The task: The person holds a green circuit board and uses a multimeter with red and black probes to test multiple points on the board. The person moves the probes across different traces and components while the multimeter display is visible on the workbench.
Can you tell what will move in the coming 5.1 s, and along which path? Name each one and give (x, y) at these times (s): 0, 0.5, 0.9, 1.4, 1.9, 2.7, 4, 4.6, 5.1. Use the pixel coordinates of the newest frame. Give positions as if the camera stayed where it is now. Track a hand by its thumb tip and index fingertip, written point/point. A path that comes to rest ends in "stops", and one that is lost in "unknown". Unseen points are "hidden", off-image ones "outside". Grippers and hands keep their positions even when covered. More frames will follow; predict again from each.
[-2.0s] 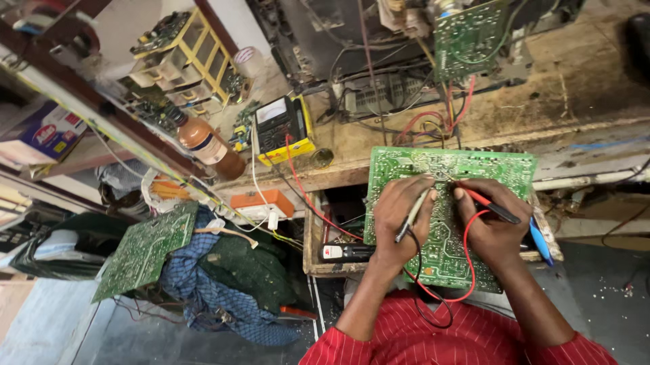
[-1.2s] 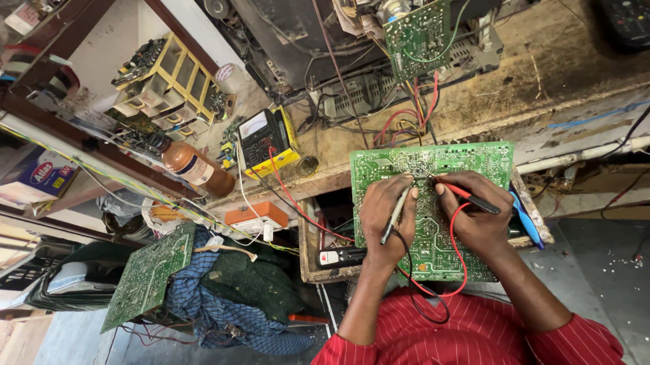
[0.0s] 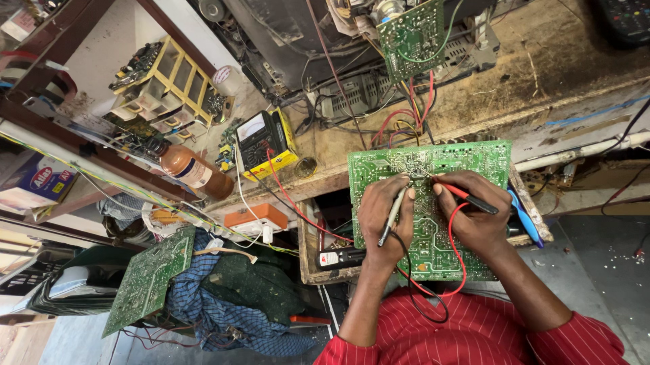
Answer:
red multimeter probe: (465, 196) (465, 196) (467, 193) (478, 188) (477, 191) (473, 194) (483, 196) stops
grey and black multimeter probe: (392, 216) (396, 215) (400, 213) (411, 206) (408, 212) (402, 215) (401, 215) (405, 216) (408, 215)
left hand: (411, 191)/(405, 181) (413, 190)/(408, 180) (418, 190)/(413, 180) (426, 187)/(422, 176) (426, 190)/(422, 177) (423, 190)/(416, 180) (420, 190)/(414, 182) (423, 192)/(420, 184) (427, 191)/(424, 183)
right hand: (439, 186)/(441, 175) (438, 186)/(441, 175) (441, 185)/(443, 172) (452, 179)/(454, 172) (451, 181)/(454, 172) (446, 184)/(450, 172) (454, 186)/(459, 178) (449, 186)/(453, 178) (449, 186)/(453, 177)

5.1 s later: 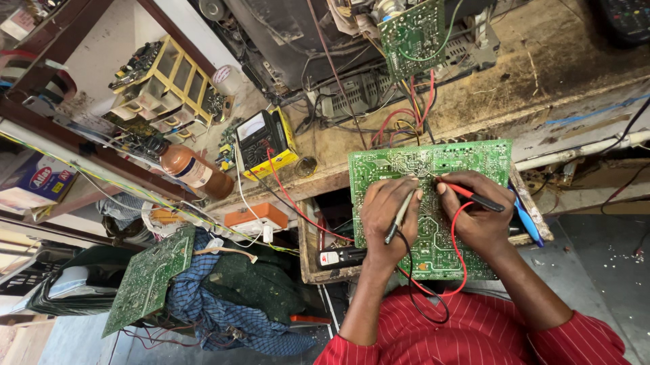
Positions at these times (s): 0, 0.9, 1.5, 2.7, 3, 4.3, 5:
red multimeter probe: (470, 195) (471, 194) (486, 191) (480, 195) (477, 195) (478, 194) (491, 188)
grey and black multimeter probe: (399, 215) (400, 214) (413, 212) (409, 216) (407, 216) (412, 216) (423, 210)
left hand: (419, 191)/(415, 183) (420, 190)/(417, 184) (430, 190)/(427, 181) (427, 193)/(423, 185) (425, 193)/(422, 186) (429, 194)/(427, 183) (435, 194)/(434, 179)
right hand: (441, 186)/(445, 176) (443, 185)/(447, 175) (452, 182)/(458, 175) (450, 185)/(455, 176) (449, 186)/(453, 178) (449, 185)/(453, 175) (461, 180)/(464, 175)

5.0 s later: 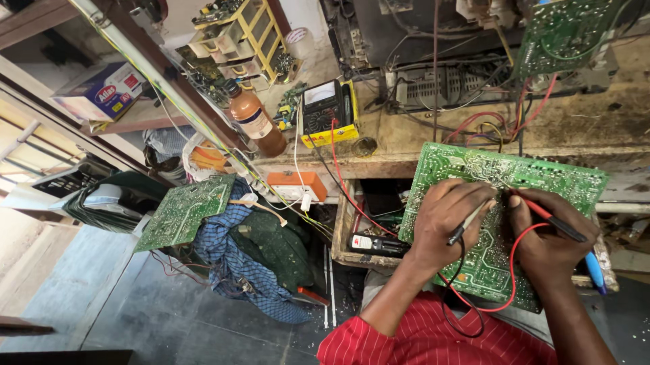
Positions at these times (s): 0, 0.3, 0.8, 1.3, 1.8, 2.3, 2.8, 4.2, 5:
red multimeter probe: (547, 216) (549, 216) (548, 216) (549, 215) (547, 215) (537, 216) (533, 216) (542, 222) (531, 218)
grey and black multimeter probe: (470, 218) (470, 218) (468, 221) (468, 220) (464, 221) (458, 218) (454, 218) stops
right hand: (516, 199)/(520, 196) (519, 199)/(522, 196) (517, 198)/(521, 195) (518, 199)/(522, 194) (514, 196)/(520, 195) (508, 199)/(515, 192) (504, 199)/(511, 192) (510, 199)/(519, 195) (500, 197)/(509, 191)

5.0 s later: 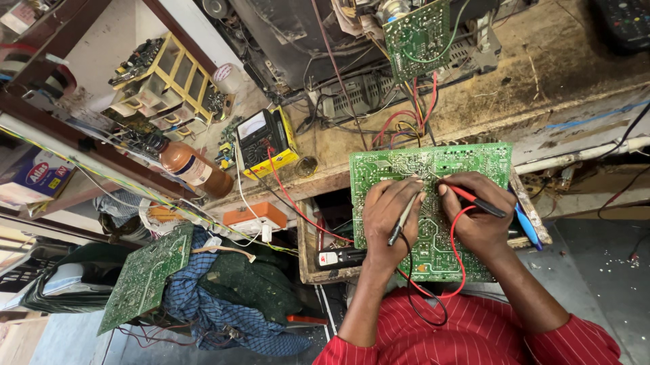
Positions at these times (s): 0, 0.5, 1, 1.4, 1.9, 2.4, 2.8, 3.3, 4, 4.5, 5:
red multimeter probe: (472, 199) (472, 198) (473, 197) (473, 197) (483, 194) (489, 192) (484, 195) (480, 196) (488, 193) (483, 195) (475, 196)
grey and black multimeter probe: (403, 217) (402, 216) (405, 216) (406, 215) (412, 214) (418, 212) (414, 216) (411, 215) (416, 214) (411, 216) (403, 214)
right hand: (442, 186)/(447, 178) (443, 185)/(448, 178) (443, 185)/(448, 177) (443, 185)/(448, 178) (451, 183)/(455, 178) (459, 181)/(464, 178) (454, 184)/(459, 179) (450, 185)/(455, 177) (457, 183)/(462, 179) (453, 184)/(458, 179) (445, 184)/(450, 177)

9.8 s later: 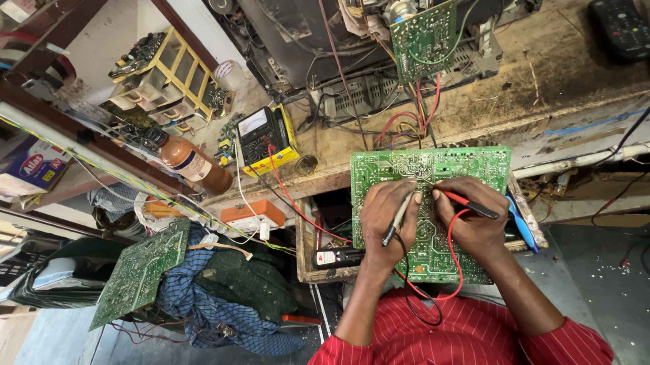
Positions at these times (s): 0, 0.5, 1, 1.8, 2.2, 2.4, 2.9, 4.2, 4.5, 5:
right hand: (437, 192)/(440, 184) (436, 193)/(439, 184) (434, 193)/(436, 184) (436, 192)/(439, 185) (435, 192)/(438, 185) (435, 193)/(439, 188) (435, 193)/(439, 188) (443, 184)/(449, 176) (445, 182)/(451, 173) (447, 180)/(452, 170)

